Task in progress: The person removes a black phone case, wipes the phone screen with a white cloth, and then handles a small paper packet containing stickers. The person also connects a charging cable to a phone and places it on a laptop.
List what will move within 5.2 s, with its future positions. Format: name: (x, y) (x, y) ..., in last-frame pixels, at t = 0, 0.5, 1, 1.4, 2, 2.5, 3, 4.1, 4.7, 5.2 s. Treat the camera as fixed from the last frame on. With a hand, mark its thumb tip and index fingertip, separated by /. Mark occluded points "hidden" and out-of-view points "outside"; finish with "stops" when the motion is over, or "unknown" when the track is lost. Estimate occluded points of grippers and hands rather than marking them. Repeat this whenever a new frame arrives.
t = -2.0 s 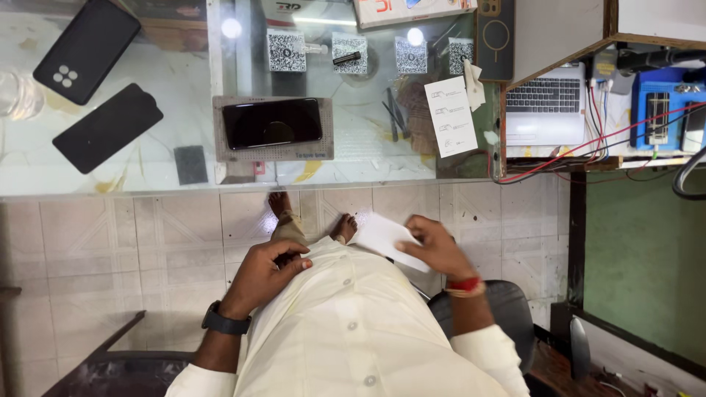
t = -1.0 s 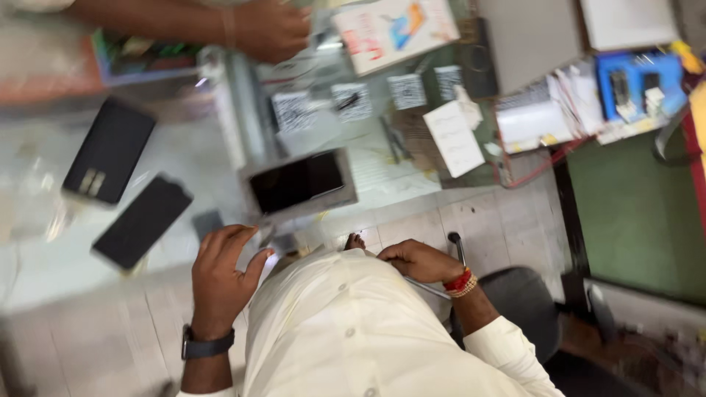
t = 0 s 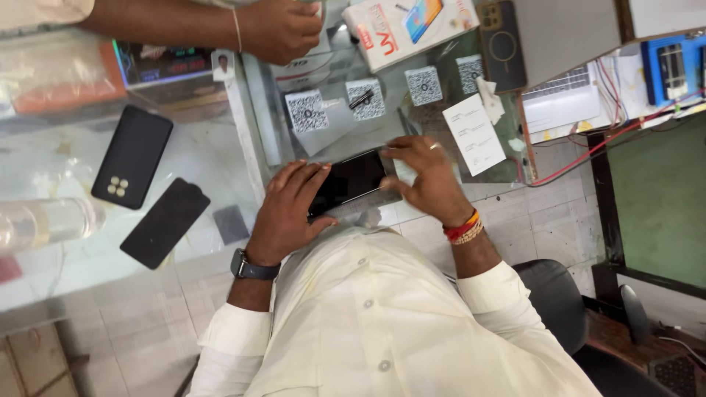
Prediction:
smartphone with black screen: (346, 181) (351, 172) (359, 167) (364, 169) (444, 165) (479, 162) (437, 165) (370, 161) (377, 157) (378, 154)
grey rubber phone mat: (351, 190) (351, 190) (351, 190) (351, 190) (394, 164) (334, 149) (350, 188) (391, 161) stops
left hand: (334, 222)/(324, 167) (324, 210)/(319, 164) (334, 205)/(327, 149) (336, 201)/(320, 142) (386, 186)/(384, 132) (322, 161)/(317, 147) (336, 230)/(327, 186) (352, 190)/(350, 137) (357, 186)/(358, 132) (355, 182)/(356, 130)
right hand: (382, 187)/(385, 154) (383, 203)/(385, 134) (371, 192)/(363, 138) (377, 191)/(362, 137) (480, 171)/(414, 150) (516, 173)/(445, 143) (437, 180)/(426, 145) (419, 179)/(425, 168) (403, 178)/(410, 165) (403, 176)/(411, 165)

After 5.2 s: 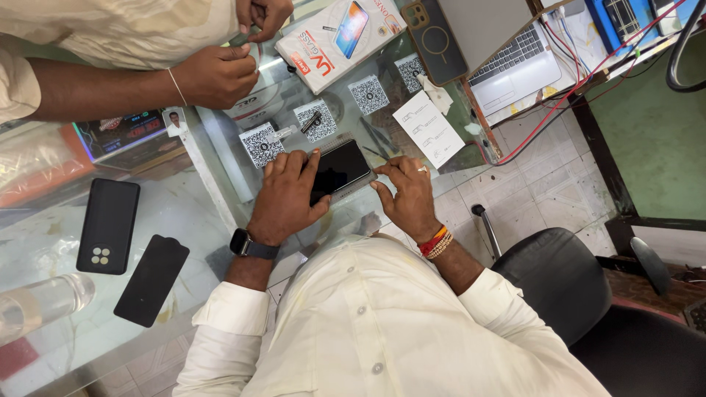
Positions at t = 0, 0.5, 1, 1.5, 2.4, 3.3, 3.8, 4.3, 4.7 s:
smartphone with black screen: (336, 171) (334, 174) (334, 172) (318, 171) stops
white printed paper packet: (428, 129) (428, 129) (428, 129) (428, 124) (357, 172) (300, 199) (268, 221) (219, 213) (203, 210)
left hand: (327, 200)/(316, 152) (322, 202)/(315, 165) (325, 200)/(318, 166) (307, 228)/(292, 203) (343, 188)/(344, 178) (295, 185)/(292, 178) (264, 206)/(261, 199) (228, 198)/(227, 189) (217, 193)/(215, 180)
right hand: (372, 184)/(376, 172) (372, 184)/(376, 171) (372, 185)/(376, 172) (420, 154)/(457, 126) (376, 182)/(378, 171) (367, 238)/(354, 230) (387, 252)/(365, 259) (357, 313)/(349, 297) outside

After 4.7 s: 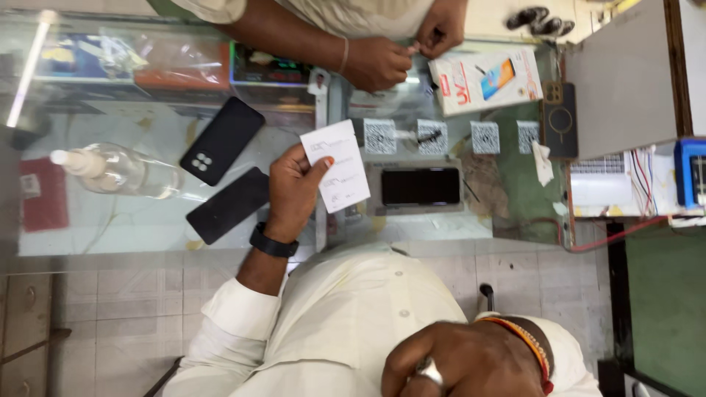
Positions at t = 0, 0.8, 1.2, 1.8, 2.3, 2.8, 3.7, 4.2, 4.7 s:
white printed paper packet: (335, 165) (372, 171) (374, 175) (373, 180) (354, 169) (393, 199) (394, 187) (391, 200) (396, 195)
left hand: (330, 159)/(332, 147) (374, 178)/(379, 171) (383, 190)/(385, 181) (382, 192)/(387, 183) (359, 173)/(363, 167) (384, 196)/(382, 171) (385, 182)/(381, 183) (373, 163)/(368, 166) (372, 205)/(377, 195)
right hand: outside (391, 198)/(390, 201) (402, 190)/(401, 182) (408, 181)/(408, 159) (382, 210)/(392, 190) (407, 185)/(406, 179) (394, 194)/(396, 191) (396, 218)/(394, 208) (402, 208)/(404, 209)

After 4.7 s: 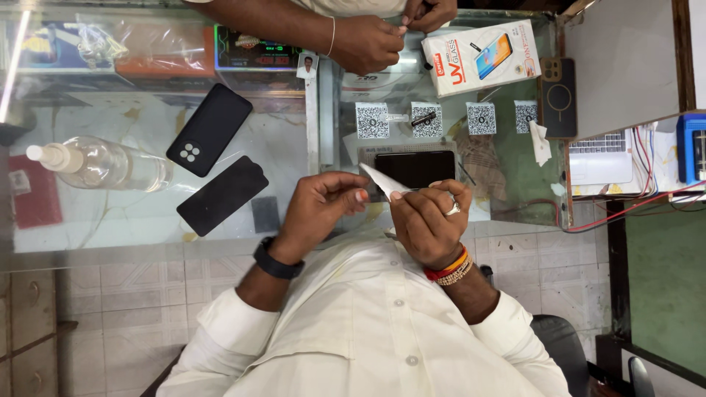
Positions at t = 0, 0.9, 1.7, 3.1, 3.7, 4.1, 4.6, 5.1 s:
white printed paper packet: (385, 182) (376, 174) (369, 176) (370, 181) (374, 174) (380, 172) (381, 168) (385, 173)
left hand: (363, 192)/(369, 181) (378, 193)/(381, 188) (373, 192)/(377, 187) (375, 206)/(375, 203) (376, 196)/(369, 195) (378, 193)/(376, 191) (378, 193)/(379, 177) (372, 189)/(374, 181)
right hand: (393, 195)/(395, 196) (377, 199)/(388, 195) (382, 199)/(384, 185) (386, 200)/(391, 183) (384, 195)/(384, 184) (387, 189)/(390, 184) (385, 186)/(388, 179) (383, 185)/(387, 178)

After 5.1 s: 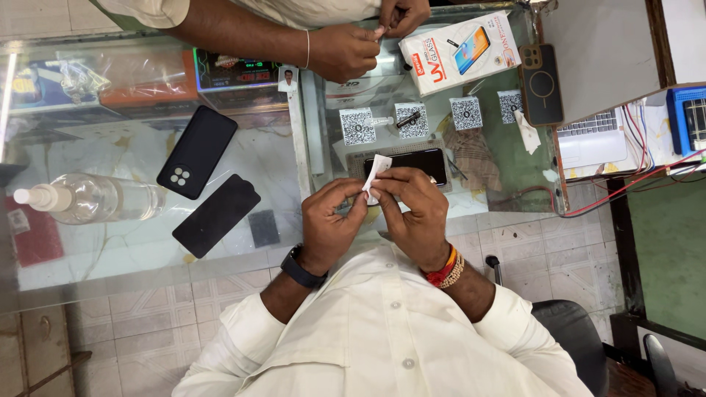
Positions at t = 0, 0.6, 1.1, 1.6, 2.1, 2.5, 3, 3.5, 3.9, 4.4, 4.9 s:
white printed paper packet: (375, 176) (363, 168) (369, 175) (367, 192) (380, 190) (374, 181) (388, 198) (385, 209) (394, 204) (394, 189) (400, 198)
left hand: (364, 194)/(366, 186) (359, 192)/(364, 183) (371, 200)/(373, 192) (362, 207)/(357, 206) (372, 204)/(373, 199) (370, 205)/(372, 200) (375, 214)/(373, 210) (376, 213)/(374, 209) (374, 210)/(361, 211) (374, 203)/(376, 186) (398, 211)/(398, 207)
right hand: (374, 189)/(377, 182) (369, 192)/(374, 182) (380, 190)/(382, 184) (424, 170)/(426, 169) (382, 212)/(388, 197) (380, 205)/(380, 191) (390, 207)/(398, 203) (404, 194)/(406, 196) (440, 216)/(445, 212) (397, 212)/(427, 173) (415, 211)/(415, 204)

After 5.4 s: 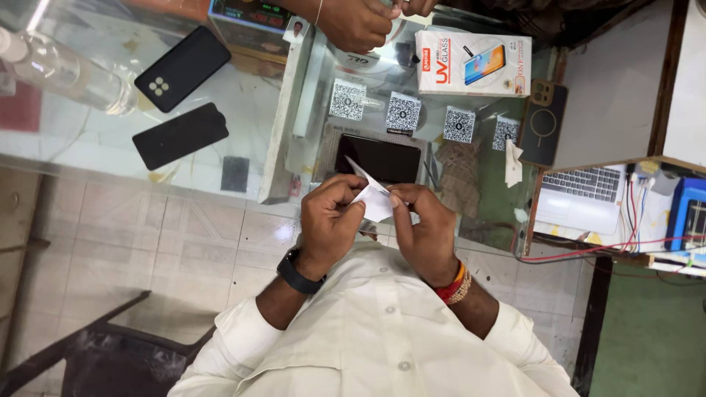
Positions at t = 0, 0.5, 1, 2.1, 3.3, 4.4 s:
white printed paper packet: (373, 195) (352, 182) (322, 166) (328, 165) (308, 174) (275, 132)
black and white sticker sheet: hidden hidden (336, 163) (369, 168) (398, 171) (288, 160)
left hand: (359, 202)/(357, 207) (335, 191)/(324, 198) (308, 175)/(305, 178) (291, 149)/(296, 152) (296, 170)/(287, 162) (280, 153)/(277, 129)
right hand: (394, 198)/(396, 194) (380, 182)/(373, 179) (354, 170)/(349, 162) (362, 177)/(361, 171) (409, 181)/(408, 179) (437, 164)/(509, 133)

